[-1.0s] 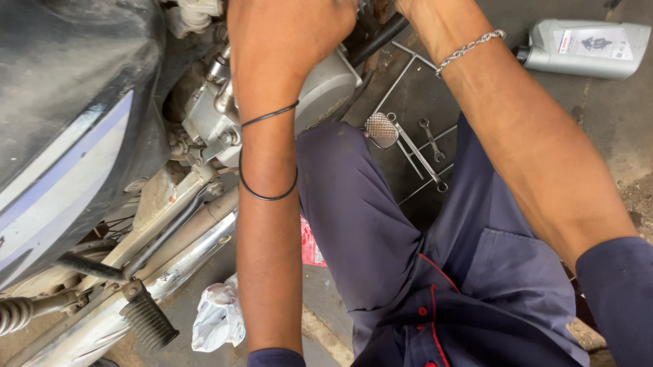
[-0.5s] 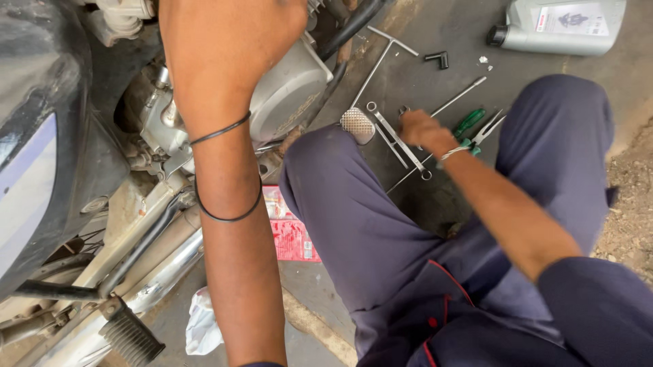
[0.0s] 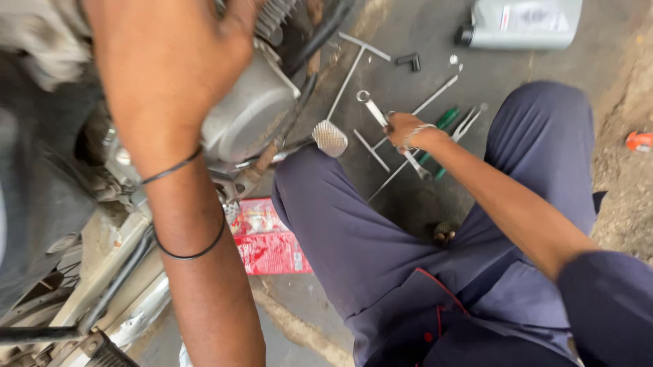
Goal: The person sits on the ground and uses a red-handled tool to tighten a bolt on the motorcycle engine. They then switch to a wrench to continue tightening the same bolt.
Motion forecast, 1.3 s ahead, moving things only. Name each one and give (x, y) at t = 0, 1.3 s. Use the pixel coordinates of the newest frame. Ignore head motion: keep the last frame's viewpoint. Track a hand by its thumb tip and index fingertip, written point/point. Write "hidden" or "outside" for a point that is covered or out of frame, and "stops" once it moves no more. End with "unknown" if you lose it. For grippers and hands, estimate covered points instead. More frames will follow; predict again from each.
long silver ring wrench: (394, 135) (342, 42)
left hand: (236, 6)/outside outside
right hand: (381, 129)/(385, 131) (329, 5)/(326, 8)

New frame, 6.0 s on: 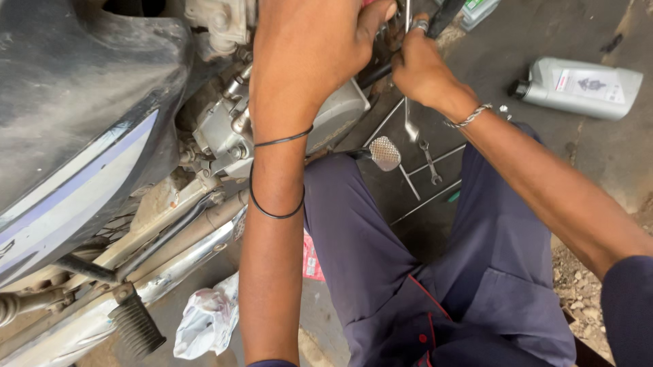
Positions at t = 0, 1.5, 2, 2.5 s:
long silver ring wrench: (408, 63) (383, 80) (395, 51) (406, 78)
right hand: (399, 52)/(411, 29) (382, 34)/(378, 41) (398, 5)/(397, 14) (398, 53)/(393, 45)

